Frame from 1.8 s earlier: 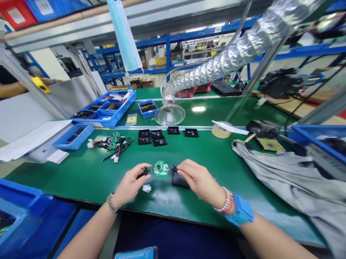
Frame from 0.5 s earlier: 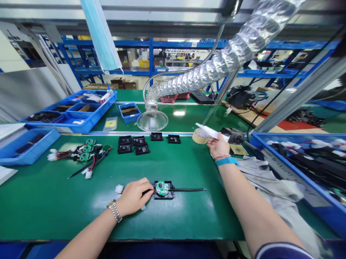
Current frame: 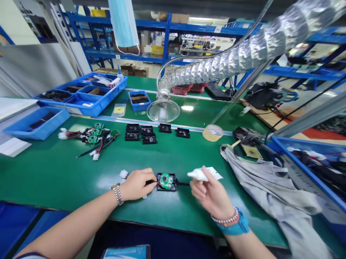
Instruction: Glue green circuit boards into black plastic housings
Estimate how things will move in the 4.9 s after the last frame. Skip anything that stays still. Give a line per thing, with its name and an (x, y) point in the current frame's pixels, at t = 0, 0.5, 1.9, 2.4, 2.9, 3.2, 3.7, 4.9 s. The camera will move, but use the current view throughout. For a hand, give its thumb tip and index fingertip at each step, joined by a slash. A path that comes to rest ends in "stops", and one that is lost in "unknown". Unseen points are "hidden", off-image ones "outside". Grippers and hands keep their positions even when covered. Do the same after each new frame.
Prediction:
white glue tube: (205, 174) (203, 190) (199, 195) (194, 196) (206, 182) (224, 137) (221, 133) (221, 133)
left hand: (155, 182)/(155, 183) (155, 181)/(155, 184) (155, 181)/(156, 183) (156, 181)/(156, 183) (155, 182)/(156, 184) (155, 181)/(155, 185) (155, 178)/(156, 183) (161, 191)/(164, 181)
right hand: (202, 165)/(204, 185) (191, 185)/(186, 185) (189, 186)/(192, 198) (183, 186)/(190, 202) (189, 176)/(196, 190) (217, 136)/(218, 135) (182, 175)/(182, 171) (182, 186)/(180, 189)

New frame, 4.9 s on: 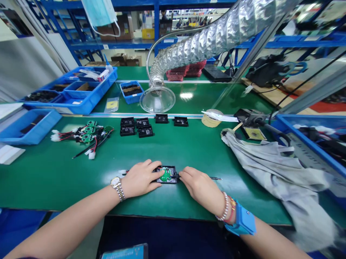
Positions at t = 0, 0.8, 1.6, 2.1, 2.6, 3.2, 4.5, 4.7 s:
left hand: (161, 183)/(164, 173) (161, 184)/(162, 175) (163, 187)/(165, 183) (163, 188)/(164, 185) (162, 186)/(164, 185) (153, 181)/(160, 171) (153, 176)/(152, 180) (153, 177)/(152, 179)
right hand: (182, 176)/(180, 179) (180, 177)/(179, 181) (181, 177)/(179, 183) (181, 177)/(180, 183) (181, 178)/(176, 179) (172, 187)/(167, 182) (166, 185)/(160, 177) (166, 185)/(160, 176)

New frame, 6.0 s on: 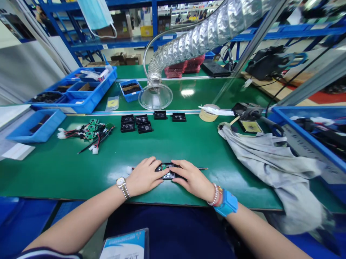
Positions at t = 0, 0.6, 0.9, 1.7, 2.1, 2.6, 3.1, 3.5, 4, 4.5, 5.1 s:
green circuit board with wires: (165, 171) (167, 197) stops
black plastic housing: (166, 171) (167, 198) stops
white glue tube: (217, 111) (217, 111) (217, 111) (217, 111) (217, 111) (217, 111) (217, 111) (215, 109) (231, 119) (191, 149) (197, 159)
green circuit board with wires: hidden hidden (90, 128) (97, 104) (153, 127) (154, 130) (161, 157) stops
black plastic housing: (145, 128) (145, 128) (143, 128) (160, 163) stops
left hand: (163, 178)/(168, 169) (132, 145)/(132, 139) (104, 137)/(99, 133) (97, 120)/(96, 118) (145, 137)/(144, 139) (147, 138)/(149, 142) (154, 160)/(153, 164) (153, 160)/(151, 165) (153, 161)/(153, 165) stops
right hand: (173, 176)/(168, 166) (177, 171)/(167, 164) (157, 135)/(148, 129) (153, 148)/(146, 142) (153, 137)/(151, 143) (169, 137)/(170, 141) (176, 158)/(176, 159) (226, 103)/(221, 113) (230, 109)/(229, 125) (182, 143)/(185, 163) (183, 157)/(180, 155)

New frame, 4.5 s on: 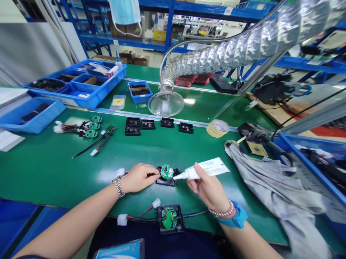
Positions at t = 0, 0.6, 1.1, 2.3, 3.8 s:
white glue tube: (204, 169) (207, 180) (205, 180) (207, 191) (227, 129)
right hand: (196, 161)/(196, 183) (193, 176)/(188, 170) (191, 173)/(186, 177) (188, 177)/(193, 190) (222, 125)/(219, 130)

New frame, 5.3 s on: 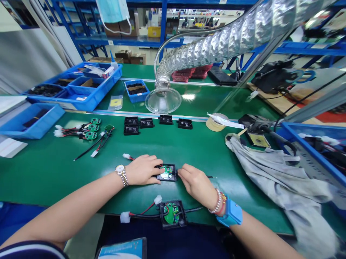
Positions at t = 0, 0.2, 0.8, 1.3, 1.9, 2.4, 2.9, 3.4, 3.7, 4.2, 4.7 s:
left hand: (161, 182)/(162, 172) (161, 182)/(163, 172) (160, 182)/(164, 175) (161, 181)/(165, 176) (160, 180)/(164, 176) (150, 171)/(155, 164) (153, 165)/(151, 168) (153, 168)/(153, 169) (153, 167)/(153, 169) (151, 169)/(151, 169) (147, 167)/(151, 166)
right hand: (181, 171)/(178, 176) (180, 174)/(178, 180) (180, 173)/(178, 175) (178, 173)/(176, 176) (173, 180)/(169, 172) (170, 180)/(165, 175) (169, 180)/(165, 177) (170, 179)/(162, 171) (169, 178)/(160, 170) (167, 179)/(161, 169) (167, 179)/(163, 168)

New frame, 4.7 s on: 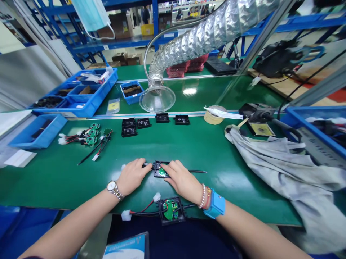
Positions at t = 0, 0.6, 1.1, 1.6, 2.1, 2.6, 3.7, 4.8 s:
green circuit board with wires: (162, 171) (162, 172) (161, 171) (163, 170) (172, 210) stops
black plastic housing: (162, 170) (162, 170) (162, 170) (163, 171) (172, 211) stops
green circuit board with wires: (107, 133) (107, 133) (107, 133) (107, 133) (107, 133) (107, 133) (143, 131) (164, 169)
black plastic housing: (182, 120) (182, 120) (182, 120) (182, 120) (182, 120) (174, 138) (164, 174) (164, 174)
left hand: (145, 166)/(150, 165) (147, 168)/(151, 167) (148, 170)/(151, 168) (144, 172)/(147, 166) (140, 221)/(155, 206) (107, 151)/(107, 146) (127, 139)/(136, 136) (154, 173)/(154, 177)
right hand: (165, 177)/(161, 167) (165, 177)/(161, 168) (162, 177)/(158, 166) (170, 180)/(163, 163) (180, 199)/(168, 175) (179, 141)/(174, 143) (145, 140)/(147, 151) (212, 118)/(210, 127)

